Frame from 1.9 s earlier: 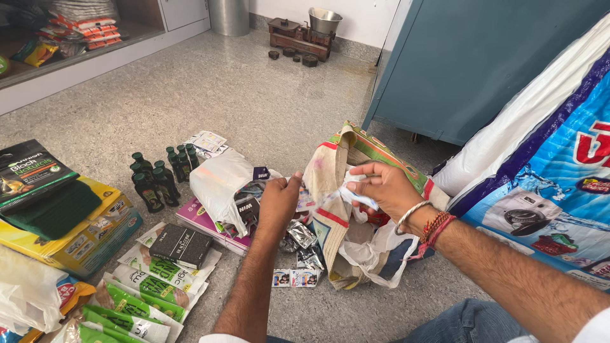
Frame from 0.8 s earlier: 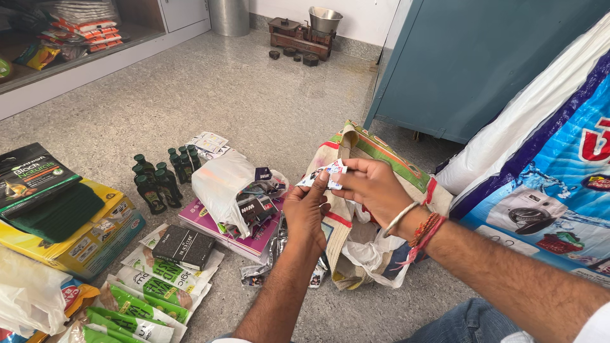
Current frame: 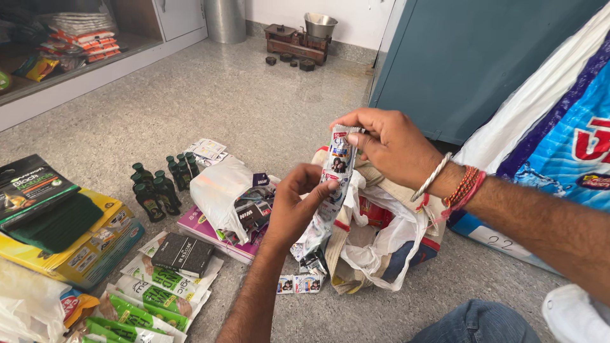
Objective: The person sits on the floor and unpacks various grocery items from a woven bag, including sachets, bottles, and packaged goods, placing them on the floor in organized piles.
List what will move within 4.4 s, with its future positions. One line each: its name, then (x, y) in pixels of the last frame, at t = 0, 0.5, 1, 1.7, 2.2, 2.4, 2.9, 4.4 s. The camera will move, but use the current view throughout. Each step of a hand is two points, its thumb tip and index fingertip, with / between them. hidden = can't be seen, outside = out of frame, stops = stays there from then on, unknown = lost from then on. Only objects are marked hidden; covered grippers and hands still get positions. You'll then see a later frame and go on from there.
white Clinic Plus shampoo sachet strip: (322, 212) (338, 190) (311, 221) (302, 208) (287, 228) (283, 230) (311, 213) (300, 218)
left hand: (333, 183)/(326, 176) (350, 218)/(354, 214) (308, 168)/(319, 156) (275, 151)/(306, 139) (248, 147)/(277, 134) (237, 148)/(267, 136) (243, 162)/(261, 170) (300, 166)/(295, 170)
right hand: (350, 137)/(336, 129) (364, 87)/(360, 71) (339, 174)/(320, 190) (311, 210)/(311, 215) (309, 228)/(295, 235) (307, 235)/(292, 247) (316, 213)/(307, 215) (307, 173)/(303, 144)

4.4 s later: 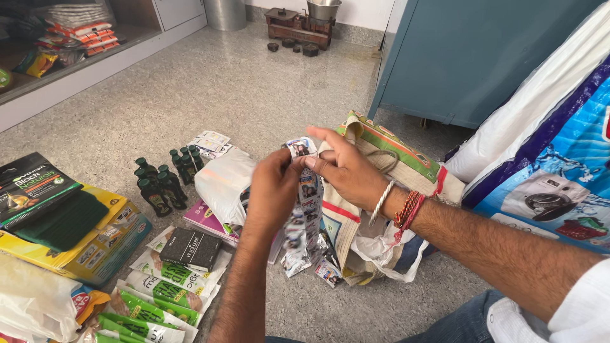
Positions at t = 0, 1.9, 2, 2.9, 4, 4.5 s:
white Clinic Plus shampoo sachet strip: (305, 210) (306, 134) (307, 134) (325, 182) (338, 141) (323, 137)
left hand: (303, 156)/(297, 160) (298, 157)/(306, 149) (293, 156)/(300, 151) (337, 116)/(326, 121) (345, 120)/(338, 107) (322, 118)/(295, 100)

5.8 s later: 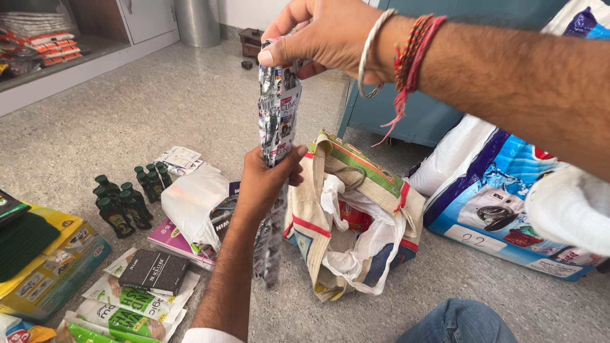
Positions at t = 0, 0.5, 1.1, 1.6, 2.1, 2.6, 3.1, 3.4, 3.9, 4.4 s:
white Clinic Plus shampoo sachet strip: (276, 152) (293, 155) (281, 200) (287, 196) (292, 205) (305, 186) (304, 187) (296, 175) (281, 193) (297, 231)
left hand: (301, 153)/(296, 155) (309, 174)/(306, 170) (277, 144)/(281, 151) (277, 159)/(279, 153) (288, 154)/(293, 156) (295, 172)/(289, 140) (301, 164)/(301, 148) (310, 166)/(297, 148) (268, 158)/(269, 164) (274, 190)/(272, 190)
right hand: (266, 59)/(269, 45) (311, 23)/(323, 38) (304, 157)/(304, 163) (294, 180)/(300, 149) (291, 175)/(291, 146) (310, 155)/(299, 133) (311, 132)/(295, 121) (304, 137)/(301, 113) (292, 201)/(289, 193) (305, 231)/(293, 214)

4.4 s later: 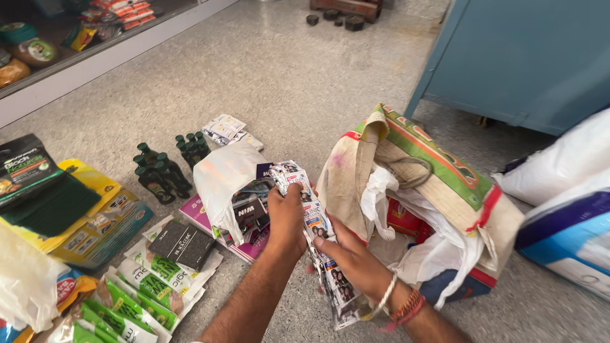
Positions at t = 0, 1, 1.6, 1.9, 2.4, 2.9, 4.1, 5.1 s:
white Clinic Plus shampoo sachet strip: (318, 238) (307, 205) (304, 203) (287, 192) (274, 167) (253, 101) (259, 134) (259, 134)
thin white plastic carrier bag: (424, 240) (424, 240) (424, 240) (424, 240) (424, 240) (424, 240) (424, 240) (381, 245)
left hand: (298, 183)/(298, 181) (291, 167)/(279, 167) (299, 174)/(277, 169) (276, 162)/(259, 156) (253, 144)/(246, 143) (243, 144)/(228, 145) (326, 159)/(321, 137) (357, 240)/(348, 219)
right hand: (323, 244)/(317, 216) (361, 219)/(336, 216) (339, 224)/(330, 218) (303, 199)/(301, 189) (272, 161)/(269, 166) (248, 90)/(251, 96) (364, 164)/(360, 155) (365, 254)/(366, 221)

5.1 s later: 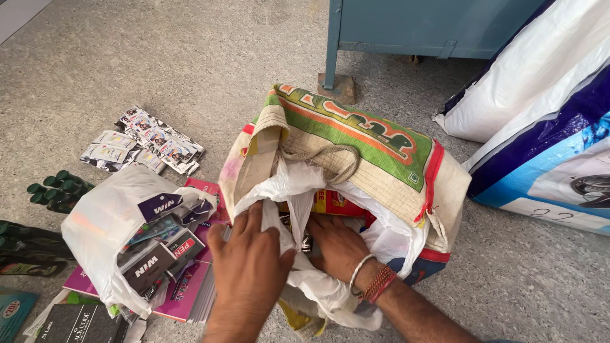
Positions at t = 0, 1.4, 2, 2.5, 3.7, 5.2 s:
yellow and silver Chik shampoo sachet strip: (299, 235) (295, 229) (298, 231) (308, 211) (383, 153) (310, 216)
thin white plastic carrier bag: (329, 243) (321, 243) (315, 244) (310, 247) (342, 279) (342, 279)
left hand: (291, 260)/(275, 236) (281, 256)/(280, 236) (285, 264)/(273, 228) (282, 258)/(269, 229) (337, 249)/(331, 236) (290, 214)/(287, 192)
right hand: (313, 259)/(306, 219) (311, 240)/(294, 221) (330, 233)/(311, 215) (345, 213)/(337, 195) (494, 136)/(408, 131) (318, 202)/(321, 175)

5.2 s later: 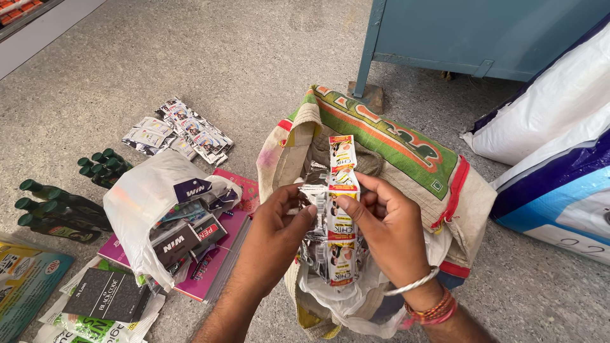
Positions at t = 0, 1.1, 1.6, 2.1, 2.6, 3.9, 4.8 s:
yellow and silver Chik shampoo sachet strip: (334, 214) (343, 166) (354, 233) (285, 207) (213, 253) (171, 293) outside
left hand: (314, 210)/(313, 189) (372, 250)/(355, 202) (343, 244)/(349, 250) (236, 190)/(304, 158) (141, 288)/(170, 239) (15, 279)/(52, 254) (2, 234)/(57, 224)
right hand: (342, 201)/(347, 177) (312, 293)/(330, 186) (369, 198)/(368, 152) (354, 240)/(328, 223) (325, 239)/(305, 219) (320, 323)/(300, 264) unknown

